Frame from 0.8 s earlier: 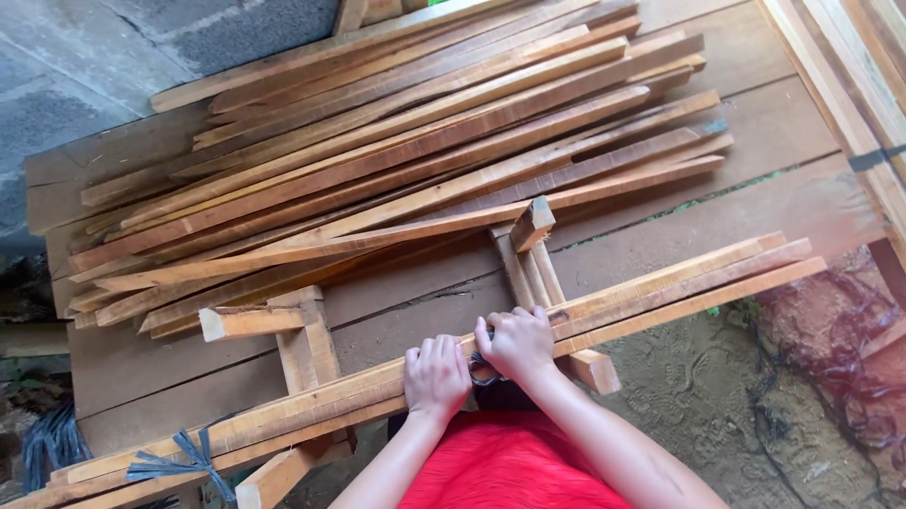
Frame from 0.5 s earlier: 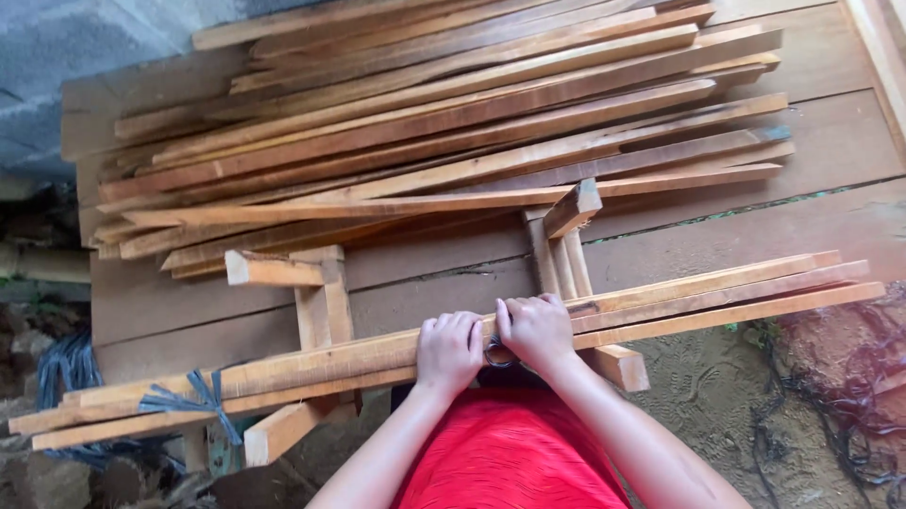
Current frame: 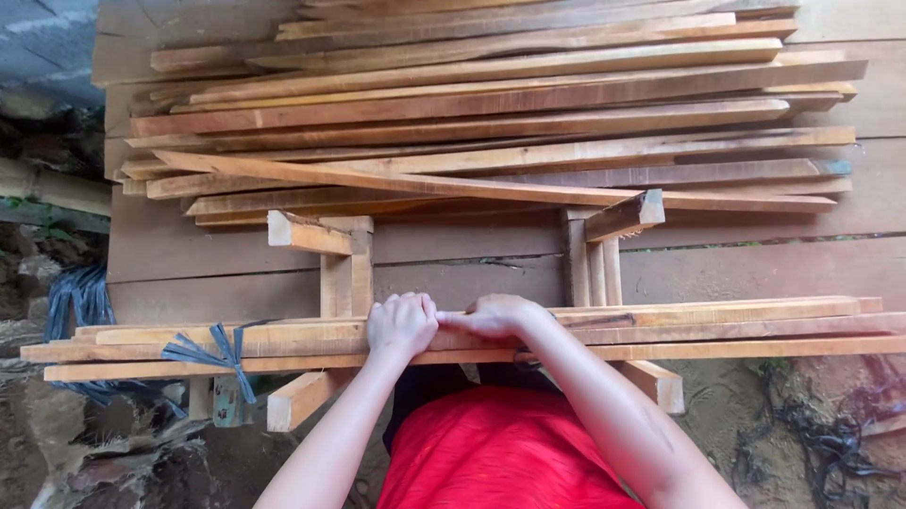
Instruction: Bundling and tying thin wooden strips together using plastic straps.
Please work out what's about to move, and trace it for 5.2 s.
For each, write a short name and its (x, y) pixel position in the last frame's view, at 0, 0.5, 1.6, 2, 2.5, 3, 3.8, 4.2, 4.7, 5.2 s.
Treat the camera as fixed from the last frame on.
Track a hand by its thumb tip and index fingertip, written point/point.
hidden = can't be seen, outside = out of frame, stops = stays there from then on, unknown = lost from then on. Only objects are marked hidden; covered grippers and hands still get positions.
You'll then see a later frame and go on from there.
strapped bundle of wooden strips: (460, 339) (434, 330) (398, 337) (380, 329) (392, 333) (455, 337) (479, 348) (478, 353) (465, 336) (457, 329)
left hand: (428, 303)/(422, 318) (422, 287)/(418, 304) (268, 349)/(295, 329) (278, 347)/(298, 331) (271, 346)/(289, 334) (381, 409)/(394, 394) (435, 345)/(448, 351) (427, 347)/(440, 350) (437, 356)/(442, 346) (431, 361)/(443, 371)
right hand: (441, 316)/(474, 325) (432, 307)/(458, 317) (260, 335)/(292, 312) (246, 339)/(272, 310) (248, 335)/(274, 311) (402, 292)/(419, 288) (450, 317)/(474, 340) (447, 313)/(484, 319) (431, 310)/(475, 310) (420, 308)/(452, 290)

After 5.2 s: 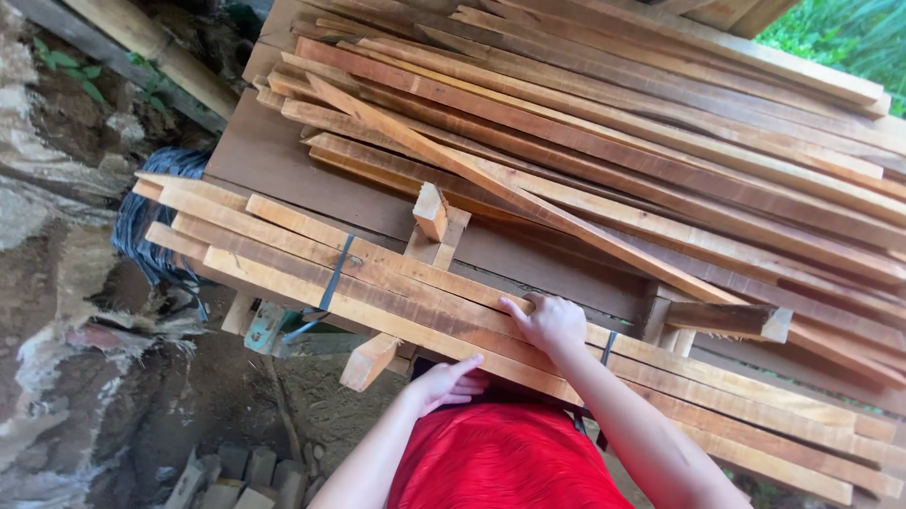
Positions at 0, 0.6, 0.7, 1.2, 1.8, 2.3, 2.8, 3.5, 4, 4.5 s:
strapped bundle of wooden strips: (512, 339) (526, 355) (526, 355) (519, 346) (537, 352) (567, 358) (544, 352) (552, 349) (539, 353) (539, 341)
left hand: (478, 359)/(479, 372) (602, 353)/(590, 354) (642, 355)/(631, 340) (683, 366)/(634, 341) (675, 379)/(632, 343) (605, 430)/(624, 358) (547, 391)/(574, 357) (574, 396)/(571, 379) (497, 378)/(498, 381) (492, 370)/(498, 360)
right hand: (500, 307)/(529, 302) (605, 404)/(593, 397) (626, 424)/(604, 418) (673, 405)/(629, 384) (685, 404)/(644, 391) (621, 419)/(603, 422) (592, 312)/(604, 328) (562, 327)/(575, 327) (556, 326)/(572, 324) (552, 361)/(595, 332)

